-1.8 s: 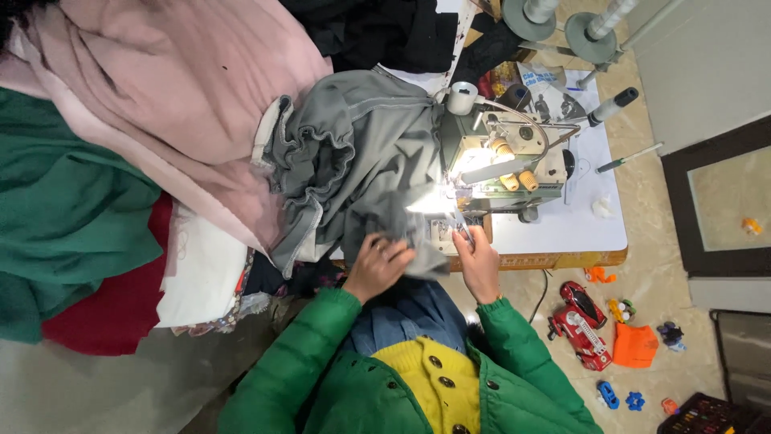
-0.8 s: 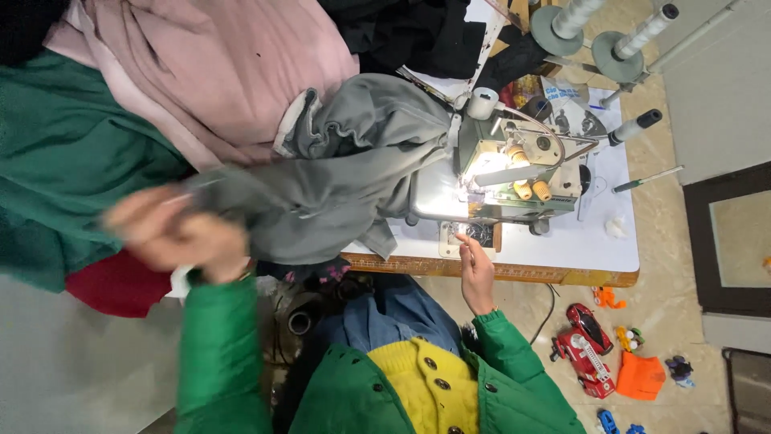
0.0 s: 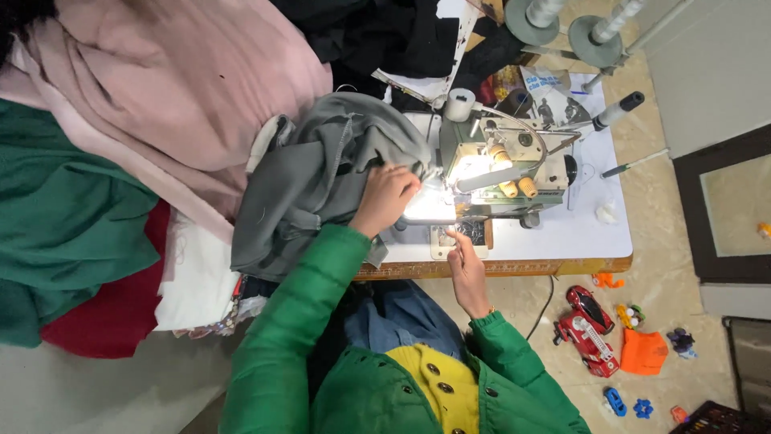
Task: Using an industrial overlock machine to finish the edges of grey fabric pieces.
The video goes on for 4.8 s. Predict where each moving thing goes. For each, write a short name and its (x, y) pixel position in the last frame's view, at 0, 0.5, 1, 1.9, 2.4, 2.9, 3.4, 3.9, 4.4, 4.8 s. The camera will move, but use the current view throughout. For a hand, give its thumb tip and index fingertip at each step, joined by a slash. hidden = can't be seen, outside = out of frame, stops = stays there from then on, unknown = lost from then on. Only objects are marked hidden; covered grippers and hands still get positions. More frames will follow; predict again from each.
grey fabric garment: (328, 175) (325, 181) (326, 183) (323, 182) (332, 183) (329, 183) (329, 183) (322, 186) (321, 195) (318, 191)
metal thread snips: (458, 241) (434, 213) (438, 212) (447, 207) (471, 228) (489, 230) (531, 241) (552, 237) (558, 243) (558, 243)
left hand: (419, 187)/(418, 190) (413, 211)/(410, 212) (417, 213)/(411, 211) (407, 212)/(404, 207) (400, 219)/(405, 206) (393, 237)/(401, 225) (361, 218)/(363, 208) (303, 199)/(302, 195) (245, 246)/(250, 238) (255, 238)/(259, 227)
right hand: (451, 248)/(447, 232) (437, 219)/(434, 227) (440, 217)/(436, 224) (438, 208)/(446, 215) (467, 236)/(476, 228) (488, 238)/(494, 237) (529, 242)/(536, 247) (551, 242)/(565, 231) (397, 242)/(393, 226) (331, 249)/(322, 241)

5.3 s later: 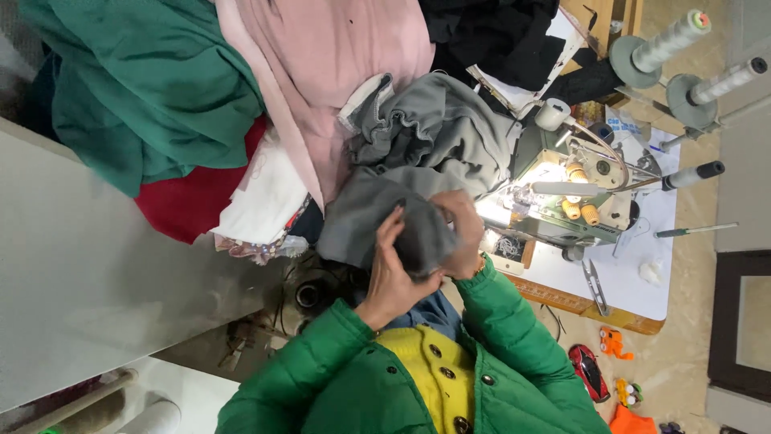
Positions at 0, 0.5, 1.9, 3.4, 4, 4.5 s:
grey fabric garment: (410, 169) (428, 197) (427, 164) stops
left hand: (443, 268)/(404, 220) (384, 245)/(397, 240) (497, 220)/(485, 210) (509, 250)/(511, 220) stops
right hand: (433, 211)/(427, 201) (544, 273)/(536, 270) (505, 238)/(504, 238) (490, 247)/(477, 246) (499, 249)/(487, 251) (497, 251)/(487, 253)

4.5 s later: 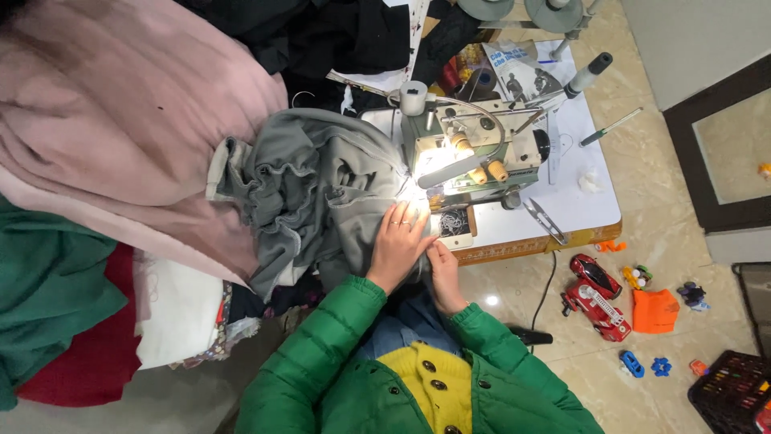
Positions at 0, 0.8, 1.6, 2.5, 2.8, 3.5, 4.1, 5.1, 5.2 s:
left hand: (438, 237)/(426, 211) (437, 229)/(424, 207) (436, 246)/(428, 215) (437, 246)/(431, 215) (436, 246)/(430, 215) (425, 239)/(424, 214) (436, 246)/(430, 216) (375, 188)/(365, 162) (375, 194)/(365, 165)
right hand: (433, 241)/(425, 247) (431, 237)/(424, 238) (429, 248)/(421, 252) (433, 244)/(426, 246) (432, 235)/(425, 237) (418, 246)/(413, 251) (430, 234)/(423, 240) (490, 225)/(501, 219) (528, 220)/(555, 212)

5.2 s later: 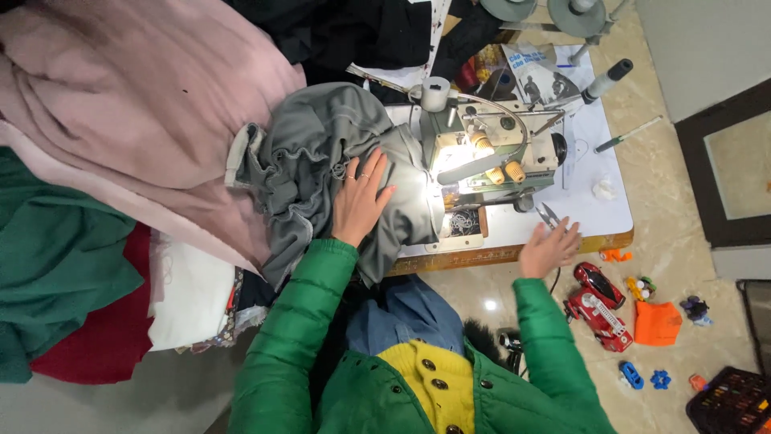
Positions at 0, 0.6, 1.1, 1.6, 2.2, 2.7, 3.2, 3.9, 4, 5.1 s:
metal thread snips: (552, 219) (561, 194) (556, 207) stops
left hand: (392, 187)/(384, 158) (387, 222)/(375, 193) (383, 247)/(359, 237) (326, 168)/(323, 158) (342, 151)/(335, 151) (448, 250)/(457, 218) (446, 249)/(444, 217) (448, 248)/(444, 216) (448, 247)/(443, 217) (362, 188)/(320, 168)
right hand: (541, 222)/(569, 215) (567, 192)/(587, 182) (450, 231)/(454, 221) (434, 248)/(430, 245) (440, 251)/(435, 245) (440, 243)/(439, 245) (446, 262)/(439, 265) (447, 238)/(443, 240) (447, 235)/(442, 237) (412, 257)/(412, 241)

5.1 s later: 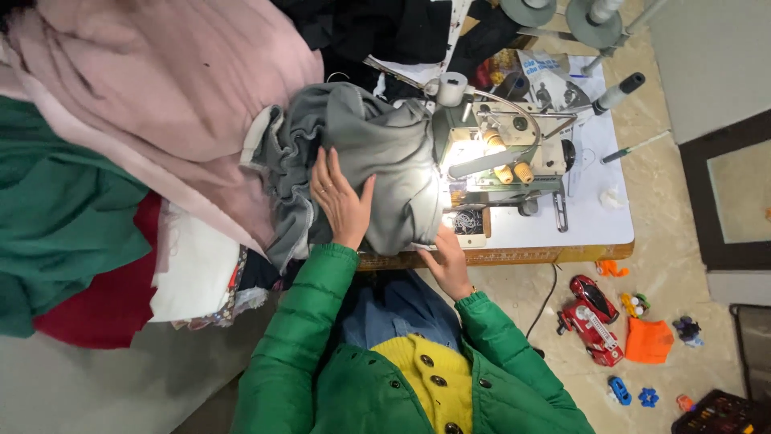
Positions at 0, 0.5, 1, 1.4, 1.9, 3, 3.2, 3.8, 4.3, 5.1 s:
grey fabric garment: (349, 172) (363, 174) (368, 177) (360, 176) (358, 177) (356, 167) (355, 168) (357, 170) (373, 182) (360, 175)
left hand: (372, 174)/(333, 150) (347, 102)/(345, 100) (366, 127)/(359, 100) (450, 239)/(453, 208) (450, 240)/(448, 210) (450, 236)/(447, 209) (447, 232)/(445, 206) (361, 178)/(356, 178) (369, 104)/(361, 105) (454, 241)/(454, 208)
right hand: (416, 247)/(418, 231) (429, 249)/(415, 248) (463, 228)/(440, 225) (452, 235)/(447, 240) (440, 248)/(433, 254) (448, 217)/(442, 224) (449, 218)/(443, 222) (409, 249)/(411, 234) (441, 252)/(412, 257) (453, 234)/(442, 235)

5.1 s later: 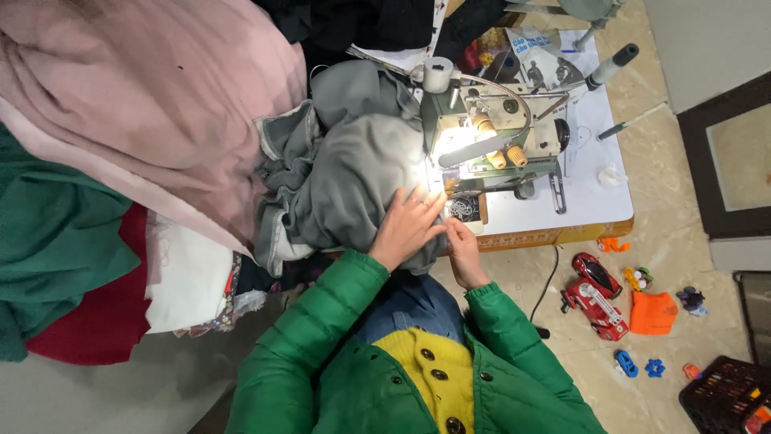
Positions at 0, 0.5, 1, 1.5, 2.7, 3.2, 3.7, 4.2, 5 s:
left hand: (450, 230)/(447, 196) (434, 211)/(438, 197) (427, 213)/(445, 198) (428, 214)/(445, 198) (389, 204)/(399, 175) (440, 226)/(445, 195) (445, 230)/(445, 199) (446, 231)/(444, 198) (443, 221)/(440, 198)
right hand: (448, 222)/(437, 224) (444, 210)/(440, 212) (437, 234)/(433, 239) (446, 217)/(441, 219) (439, 235)/(435, 229) (439, 238)/(432, 230) (446, 233)/(436, 239) (448, 214)/(442, 225) (418, 239)/(412, 226)

